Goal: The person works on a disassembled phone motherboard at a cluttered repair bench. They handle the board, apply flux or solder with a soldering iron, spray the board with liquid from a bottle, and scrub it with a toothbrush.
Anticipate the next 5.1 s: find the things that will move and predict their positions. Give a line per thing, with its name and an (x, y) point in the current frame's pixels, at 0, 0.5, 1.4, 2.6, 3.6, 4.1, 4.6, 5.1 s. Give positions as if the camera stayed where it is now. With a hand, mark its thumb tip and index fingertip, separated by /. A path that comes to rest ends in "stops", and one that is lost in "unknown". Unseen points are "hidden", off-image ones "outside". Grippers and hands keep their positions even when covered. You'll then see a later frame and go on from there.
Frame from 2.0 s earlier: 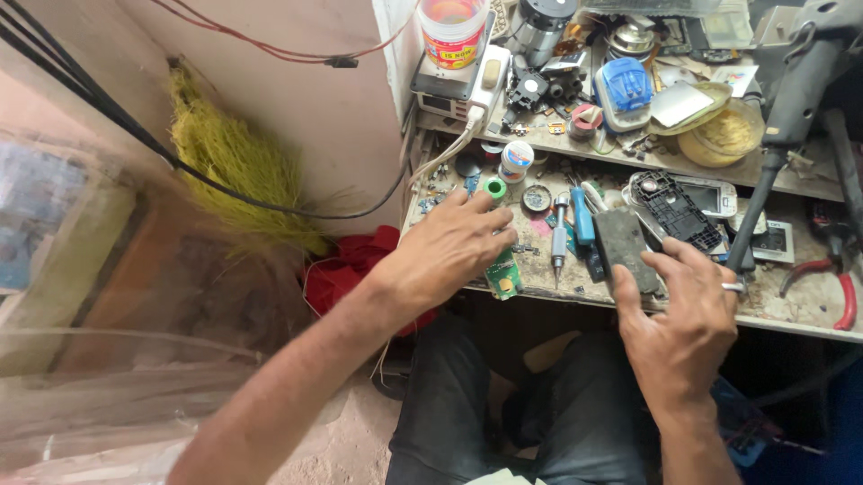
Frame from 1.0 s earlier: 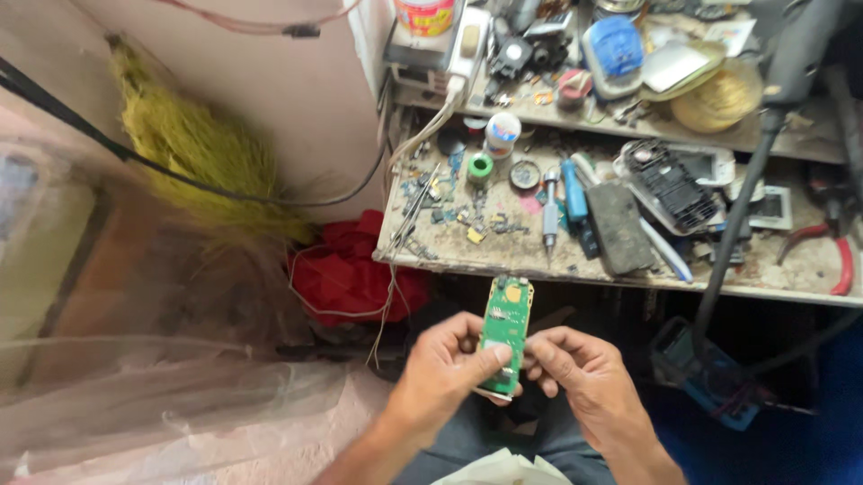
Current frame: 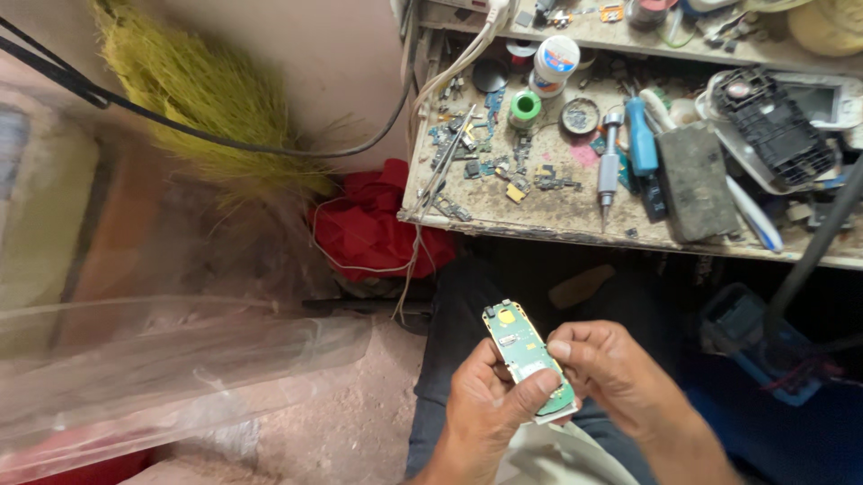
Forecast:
green phone motherboard: (527, 358) (453, 330) (483, 337) (485, 337) (485, 346) (485, 348) (478, 341) (487, 347)
left hand: (547, 374)/(539, 349) (476, 333)/(473, 321) (495, 344)/(503, 327) (504, 346)/(511, 331) (502, 354)/(510, 339) (501, 357)/(510, 339) (494, 353)/(496, 340) (495, 355)/(485, 340)
right hand: (557, 346)/(551, 363) (512, 338)/(506, 319) (539, 315)/(526, 309) (543, 318)/(531, 310) (545, 327)/(531, 316) (545, 331)/(530, 322) (534, 332)/(517, 327) (523, 331)/(510, 325)

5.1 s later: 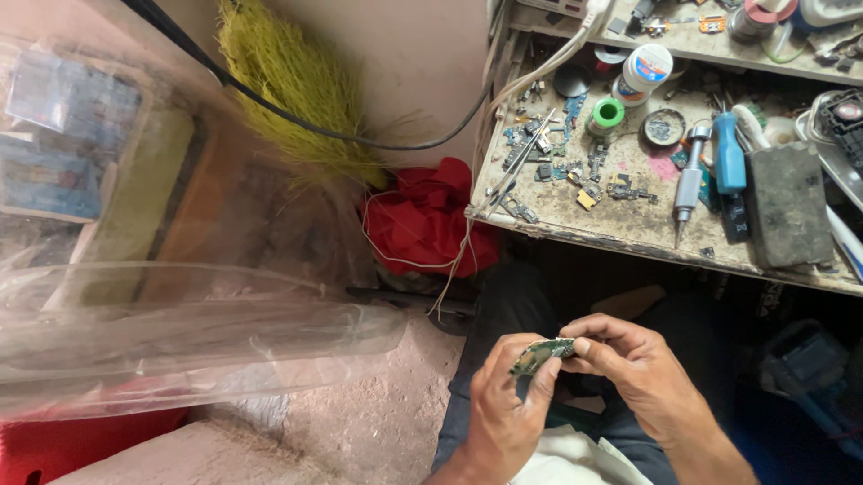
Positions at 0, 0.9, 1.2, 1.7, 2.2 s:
left hand: (556, 363)/(546, 347) (552, 367)/(553, 352) (554, 369)/(551, 360) (560, 379)/(560, 372) (570, 390)/(554, 367)
right hand: (581, 342)/(567, 334) (593, 357)/(577, 350) (589, 357)/(568, 354) stops

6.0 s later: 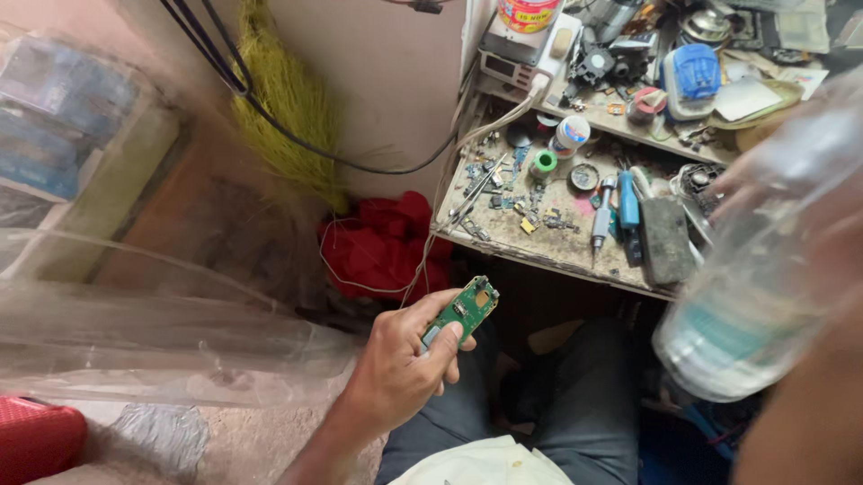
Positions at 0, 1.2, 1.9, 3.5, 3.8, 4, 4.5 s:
green phone motherboard: (458, 317) (502, 340) (493, 338) (395, 310) (416, 316) (419, 322) (422, 325)
clear plastic spray bottle: hidden (575, 388) (566, 392) outside hidden hidden hidden
left hand: (461, 328)/(475, 294) (501, 353)/(519, 316) (487, 351)/(506, 317) (396, 313)/(406, 285) (418, 322)/(429, 291) (421, 329)/(432, 298) (423, 330)/(434, 299)

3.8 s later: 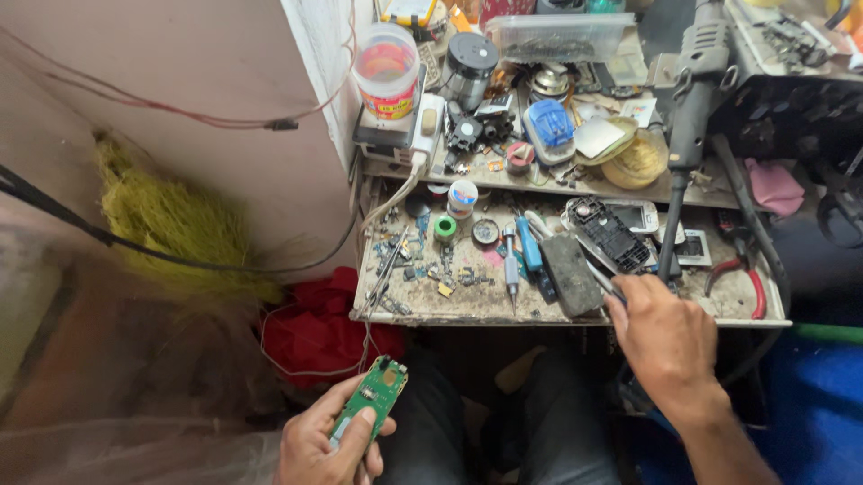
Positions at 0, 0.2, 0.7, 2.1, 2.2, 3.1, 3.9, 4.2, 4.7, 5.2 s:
green phone motherboard: (367, 403) (371, 409) (374, 412) (401, 394) (408, 397) (406, 418) (392, 430) (386, 421) (368, 425) (389, 425)
white and blue toothbrush: (595, 272) (595, 273) (600, 278) (603, 321) (525, 369) (475, 382) (483, 384) (468, 375) (510, 359) (496, 354)
left hand: (369, 410)/(376, 373) (373, 416)/(379, 379) (376, 418)/(382, 379) (400, 402)/(413, 371) (406, 406)/(418, 375) (396, 426)/(414, 385) (379, 439)/(396, 396) (383, 426)/(397, 381) (364, 427)/(381, 381) (384, 433)/(399, 388)
right hand: (612, 302)/(622, 290) (612, 295)/(623, 287) (613, 295)/(624, 286) (665, 345)/(649, 335) (586, 383)/(569, 373) (539, 381)/(527, 377) (550, 358)/(537, 355) (519, 379)/(508, 369) (544, 362)/(529, 350) (546, 352)/(535, 340)

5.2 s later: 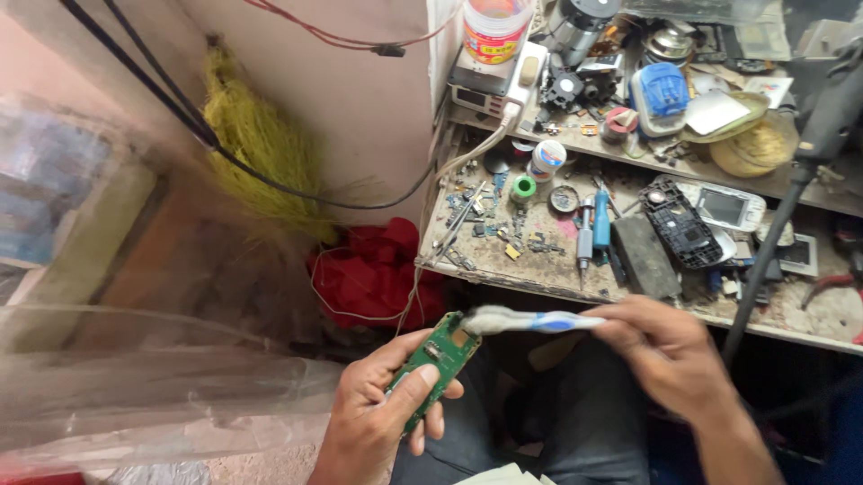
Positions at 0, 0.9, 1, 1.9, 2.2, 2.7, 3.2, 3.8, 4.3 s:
green phone motherboard: (433, 366) (452, 388) (444, 389) (430, 406) (432, 408) (462, 392) (490, 426) (449, 391) (488, 388)
white and blue toothbrush: (549, 322) (545, 368) (565, 337) (566, 355) (551, 358) (603, 337) (526, 341) (518, 362) (571, 331)
left hand: (428, 372)/(447, 335) (447, 394)/(464, 357) (441, 395)/(459, 360) (424, 410)/(447, 375) (433, 416)/(456, 380) (464, 391)/(469, 357) (487, 422)/(503, 400) (447, 396)/(437, 353) (469, 409)/(487, 388)
right hand: (600, 330)/(590, 317) (615, 364)/(603, 354) (614, 361)/(602, 352) (614, 358)/(602, 347) (594, 361)/(583, 350) (580, 382)/(564, 375) (510, 385)/(498, 393) (492, 428)/(482, 406) (529, 390)/(520, 371)

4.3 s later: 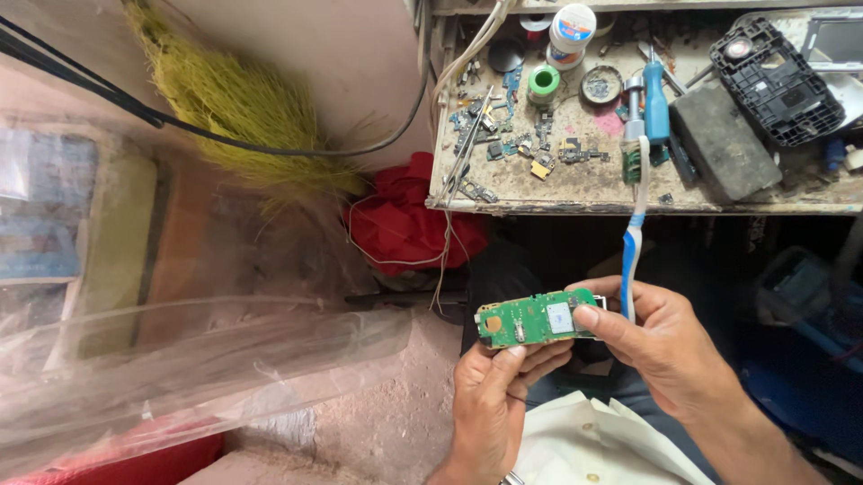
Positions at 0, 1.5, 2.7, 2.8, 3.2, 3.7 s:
green phone motherboard: (538, 319) (551, 335) (553, 329) (556, 324) (557, 329) (553, 339)
white and blue toothbrush: (632, 242) (649, 255) (647, 249) (653, 244) (642, 264) (631, 272)
left hand: (518, 345)/(537, 320) (513, 342)/(538, 318) (517, 335)/(525, 302) (512, 330)/(511, 296) (503, 320)/(500, 292) (498, 323)/(501, 296)
right hand: (587, 315)/(575, 295) (597, 338)/(585, 308) (601, 331)/(593, 306) (601, 329)/(596, 303) (607, 341)/(596, 313) (595, 355)/(590, 329)

